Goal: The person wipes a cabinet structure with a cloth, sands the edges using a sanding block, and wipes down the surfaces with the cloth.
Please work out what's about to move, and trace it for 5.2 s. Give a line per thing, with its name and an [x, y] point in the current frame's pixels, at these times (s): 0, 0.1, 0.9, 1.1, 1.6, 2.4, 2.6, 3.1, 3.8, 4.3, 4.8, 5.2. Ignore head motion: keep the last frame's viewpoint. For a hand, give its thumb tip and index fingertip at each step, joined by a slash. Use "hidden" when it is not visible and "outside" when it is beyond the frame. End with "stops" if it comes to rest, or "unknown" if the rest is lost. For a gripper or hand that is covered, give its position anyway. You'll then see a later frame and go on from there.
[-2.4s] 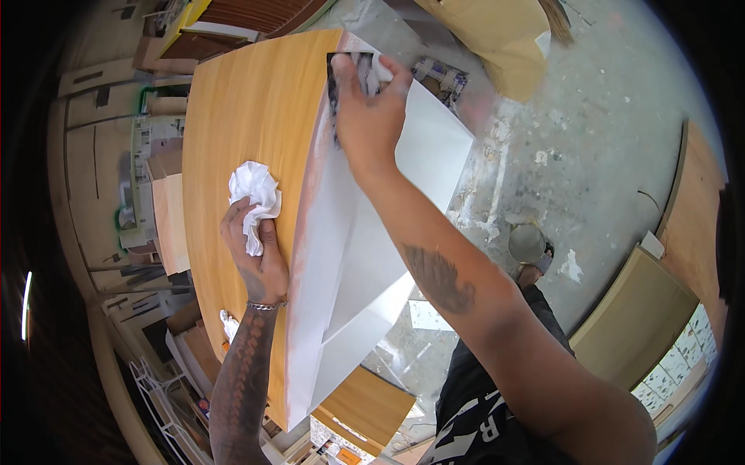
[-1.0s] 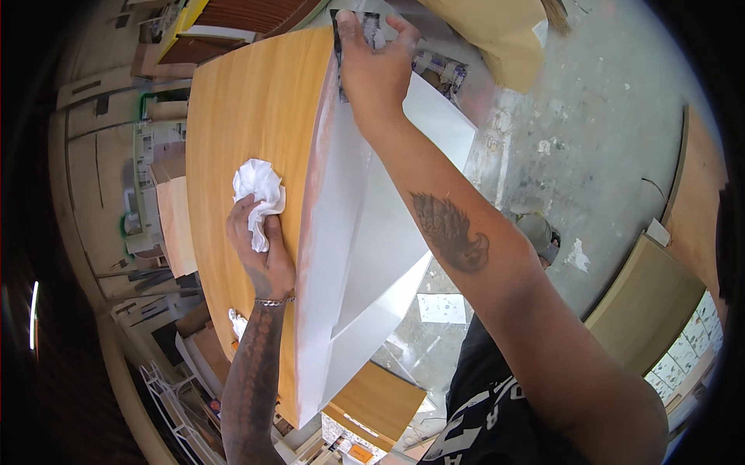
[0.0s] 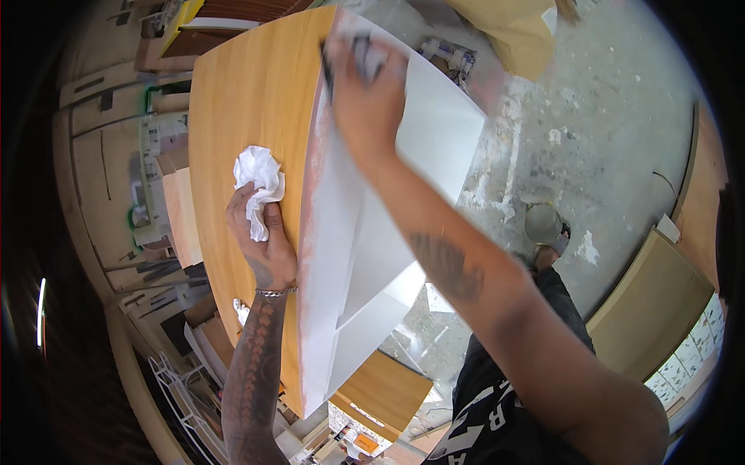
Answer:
dark sanding block: [354, 64] [359, 26] [346, 138] [350, 92] [349, 101] [354, 82] [363, 47] [352, 77] [359, 60] [346, 100] [365, 31] [354, 65]
right hand: [326, 59]/[373, 54] [332, 23]/[379, 24] [326, 115]/[372, 105] [326, 93]/[376, 82] [329, 92]/[379, 83] [336, 58]/[389, 59] [342, 43]/[392, 45] [338, 47]/[386, 47] [337, 48]/[386, 50] [328, 73]/[378, 70] [341, 26]/[394, 36] [336, 37]/[385, 39]

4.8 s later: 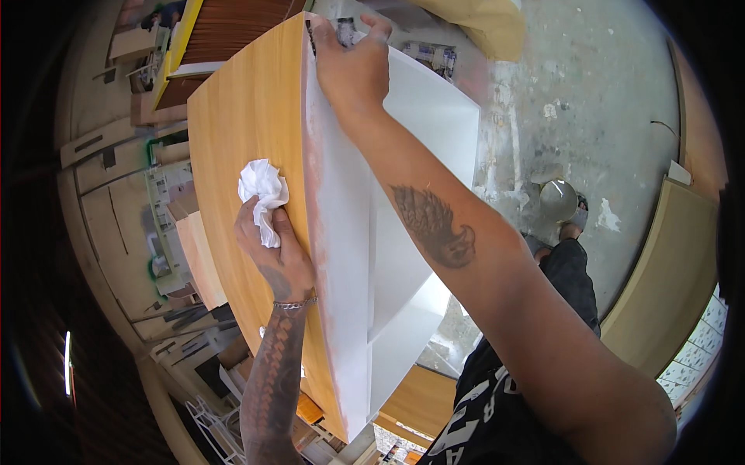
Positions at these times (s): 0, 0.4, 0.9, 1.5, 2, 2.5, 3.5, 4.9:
dark sanding block: [338, 40] [335, 72] [338, 27] [336, 40] [334, 27] [345, 38] [344, 64] [344, 46]
right hand: [314, 38]/[366, 40] [312, 49]/[359, 44] [309, 26]/[362, 24] [310, 24]/[361, 28] [310, 23]/[360, 25] [320, 31]/[368, 35] [322, 35]/[367, 39] [328, 34]/[375, 34]

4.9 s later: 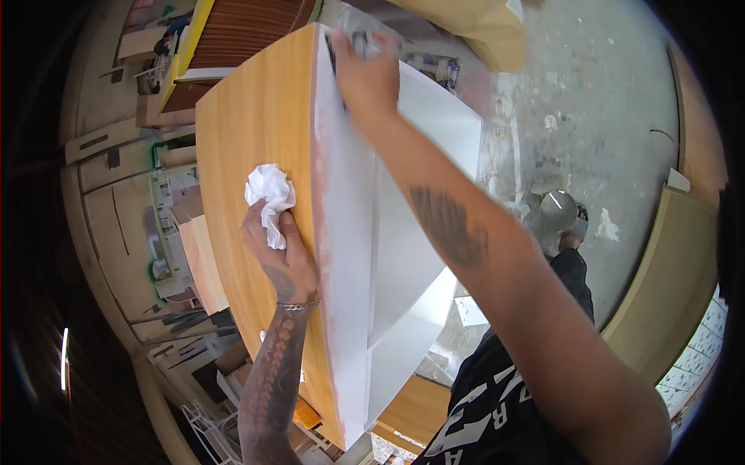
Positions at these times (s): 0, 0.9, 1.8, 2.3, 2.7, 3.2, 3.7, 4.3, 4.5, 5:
dark sanding block: [354, 52] [344, 139] [347, 168] [348, 122] [351, 165] [346, 93] [350, 159] [345, 146] [342, 166] [345, 146]
right hand: [339, 41]/[384, 41] [324, 104]/[371, 93] [324, 147]/[367, 133] [330, 121]/[373, 114] [330, 134]/[369, 123] [327, 92]/[369, 85] [328, 147]/[369, 133] [321, 137]/[365, 127] [316, 144]/[364, 129] [323, 131]/[367, 120]

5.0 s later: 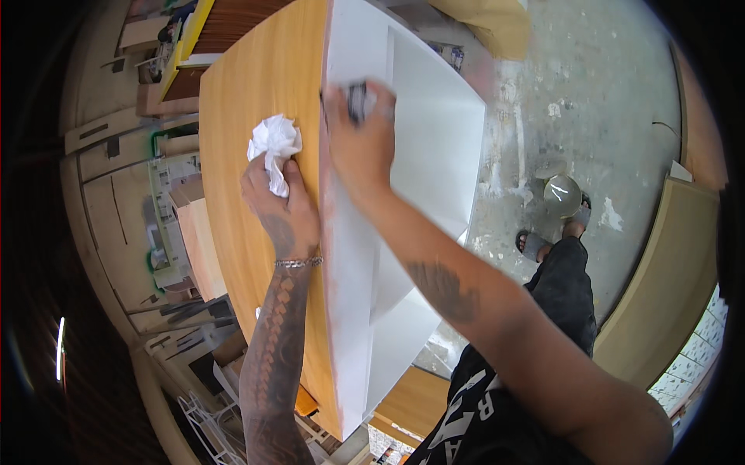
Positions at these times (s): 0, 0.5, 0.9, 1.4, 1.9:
crumpled white cloth: [275, 145] [273, 150] [271, 157] [285, 183] [326, 4]
dark sanding block: [350, 107] [351, 61] [344, 121] [408, 193] [603, 178]
left hand: [288, 163]/[273, 153] [288, 170]/[268, 156] [284, 173]/[265, 161] [308, 205]/[291, 168] [319, 22]/outside
right hand: [329, 90]/[372, 84] [329, 44]/[368, 46] [323, 94]/[359, 82] [397, 186]/[423, 164] [603, 167]/[608, 166]

